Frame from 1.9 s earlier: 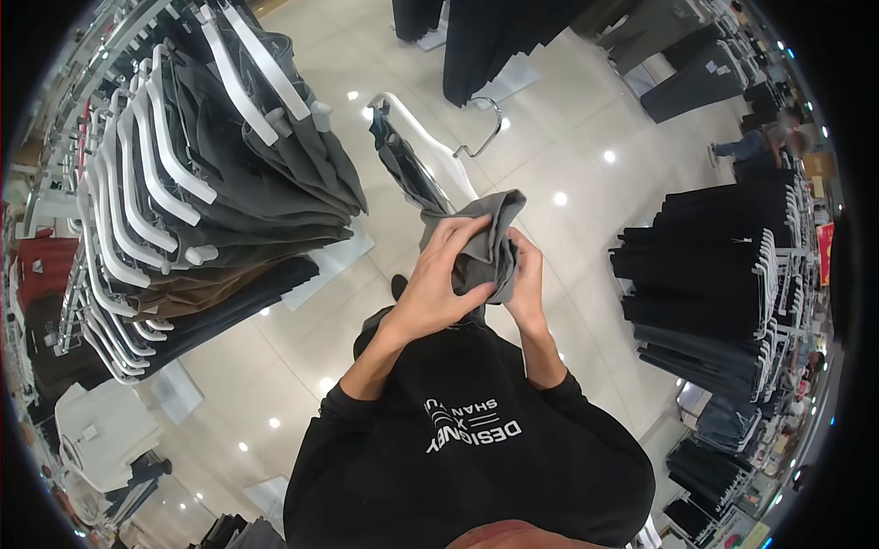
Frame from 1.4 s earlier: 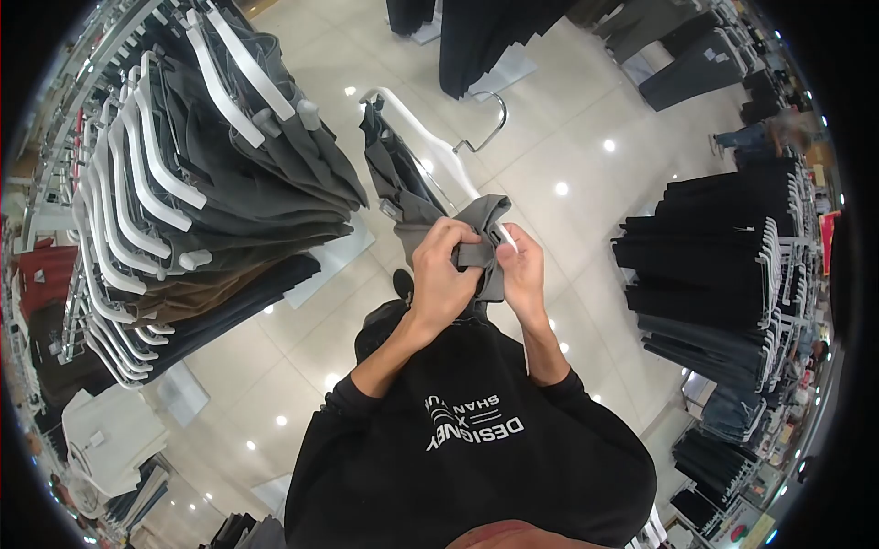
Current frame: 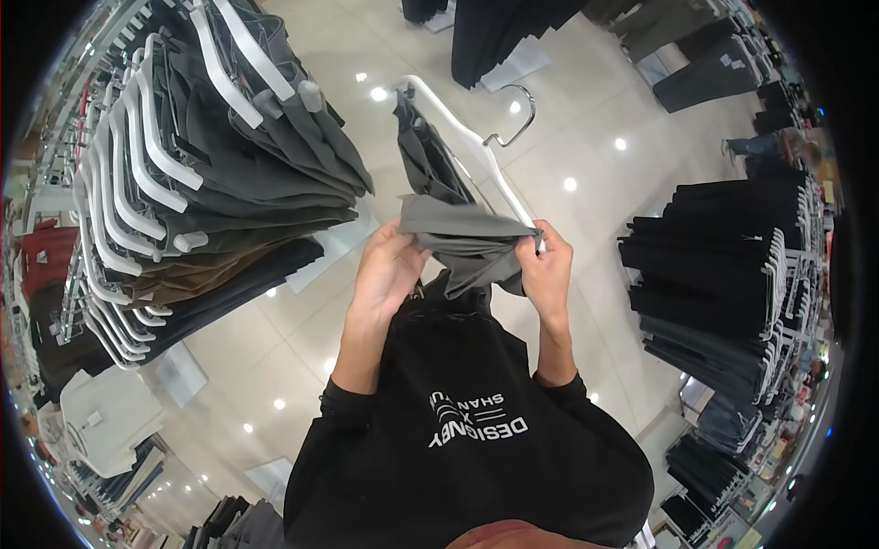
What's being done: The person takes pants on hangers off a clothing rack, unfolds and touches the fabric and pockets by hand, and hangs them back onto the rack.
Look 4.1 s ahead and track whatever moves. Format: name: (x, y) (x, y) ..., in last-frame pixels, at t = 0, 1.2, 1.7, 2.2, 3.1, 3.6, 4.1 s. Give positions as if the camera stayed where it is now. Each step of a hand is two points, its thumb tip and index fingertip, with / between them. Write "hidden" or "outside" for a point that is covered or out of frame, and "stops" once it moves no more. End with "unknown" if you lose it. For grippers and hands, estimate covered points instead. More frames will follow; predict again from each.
gray pants on a white hanger: (453, 213) (419, 215) (430, 221) (430, 215) (434, 219) (441, 217) (450, 229)
left hand: (417, 227)/(432, 206) (343, 206)/(350, 211) (470, 265)/(473, 255) (429, 231)/(421, 231) (474, 250)/(473, 241) (392, 234)/(398, 221) (421, 249)/(435, 244)
right hand: (520, 236)/(516, 235) (486, 232)/(486, 245) (495, 220)/(490, 233) (498, 213)/(481, 224) (473, 236)/(477, 247) (510, 224)/(508, 241) (512, 233)/(510, 246)

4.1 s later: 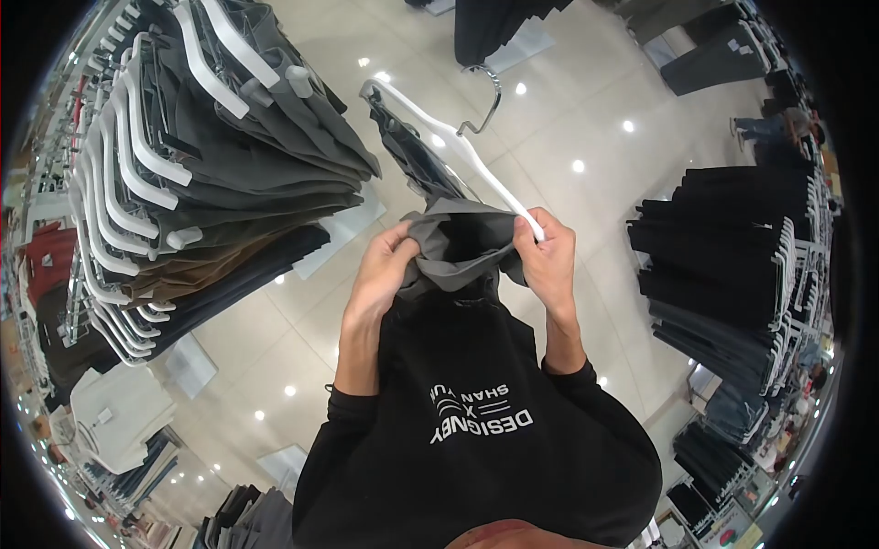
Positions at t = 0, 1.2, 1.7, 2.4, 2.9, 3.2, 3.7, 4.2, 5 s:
gray pants on a white hanger: (450, 214) (440, 224) (444, 226) (448, 202) (460, 205) (460, 211) (483, 191) (524, 167) (474, 141)
left hand: (421, 235)/(435, 230) (409, 236)/(434, 225) (416, 253)/(427, 232) (394, 244)/(413, 239) (440, 200)/(431, 224) (429, 214)/(416, 232) (389, 222)/(391, 239) (392, 245)/(398, 236) (493, 153)/(480, 138)
right hand: (515, 217)/(513, 231) (499, 229)/(501, 240) (509, 222)/(506, 231) (545, 213)/(525, 218) (553, 239)/(542, 232) (547, 233)/(538, 230) (628, 221)/(606, 215) (694, 232)/(669, 228) (489, 230)/(505, 197)

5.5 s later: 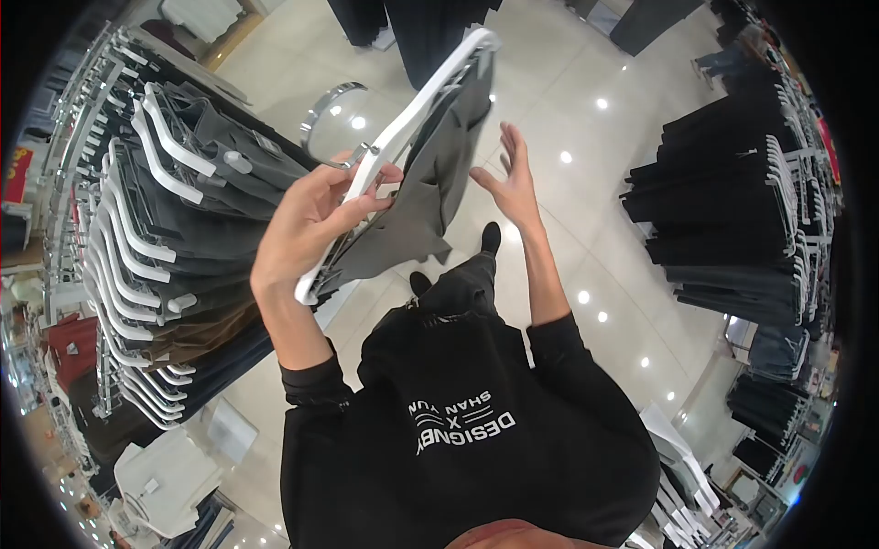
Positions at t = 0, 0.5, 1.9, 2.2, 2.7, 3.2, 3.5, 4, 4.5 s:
gray pants on a white hanger: (419, 192) (385, 192) (412, 170) (393, 170) (381, 178) (417, 180) (436, 197) (408, 206) (398, 218)
left hand: (377, 199)/(389, 177) (310, 171)/(321, 164) (382, 164)/(371, 156) (367, 156)/(356, 148) (346, 140)/(337, 139) (411, 209)/(397, 215) (445, 259)/(419, 223) (413, 237)/(414, 219) (385, 226)/(392, 227)
right hand: (471, 168)/(505, 127) (458, 248)/(459, 237) (410, 238)/(414, 220) (395, 231)/(400, 203) (461, 249)/(465, 250) (450, 190)/(443, 197) (450, 186)/(436, 193) (428, 224)/(430, 203) (443, 200)/(437, 214)

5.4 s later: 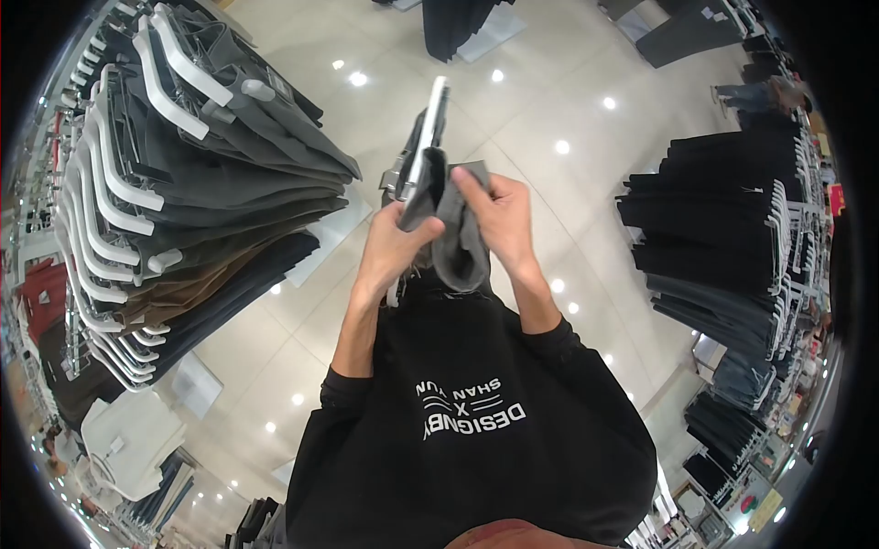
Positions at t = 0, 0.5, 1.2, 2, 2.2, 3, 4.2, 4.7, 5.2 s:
gray pants on a white hanger: (439, 192) (423, 186) (414, 183) (437, 150) (442, 151) (420, 171) (318, 292) (266, 366) (266, 253)
left hand: (443, 218)/(434, 211) (402, 201)/(409, 196) (398, 192)/(404, 192) (366, 147)/(381, 165) (353, 145)/(373, 165) (406, 193)/(407, 213) (327, 366)/(334, 364) (283, 420)/(291, 399) (202, 182)/(225, 167)
right hand: (457, 174)/(455, 194) (503, 175)/(499, 166) (559, 148)/(538, 151) (648, 158)/(636, 136) (664, 177)/(652, 154) (484, 192)/(481, 182) (302, 191)/(281, 184) (173, 195)/(159, 123) (223, 107)/(198, 87)

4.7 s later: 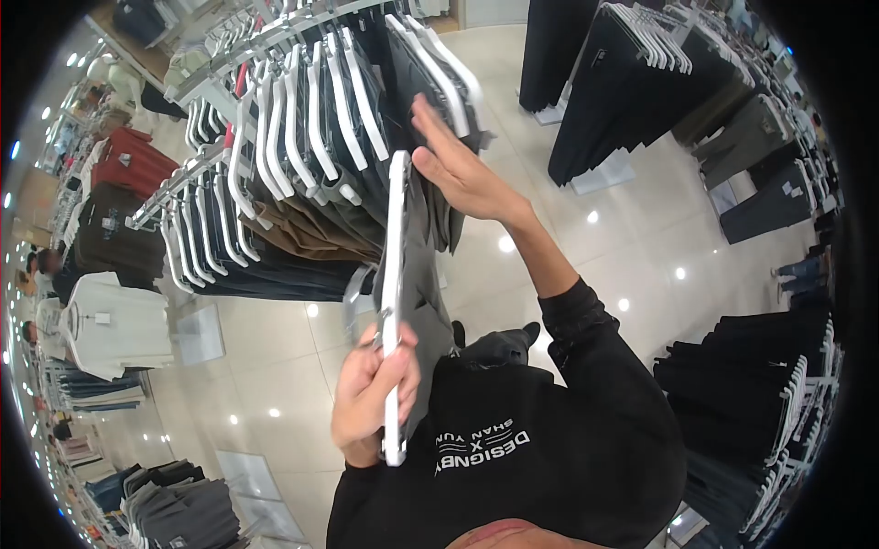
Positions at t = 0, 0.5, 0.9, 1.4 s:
gray pants on a white hanger: (416, 302) (454, 235) (453, 207) (494, 201)
left hand: (401, 348)/(413, 339) (448, 165)/(458, 168) (436, 111)/(444, 119) (511, 169)/(516, 150)
right hand: (419, 158)/(419, 108) (500, 137)/(459, 109) (443, 190)/(450, 141) (540, 214)/(534, 195)

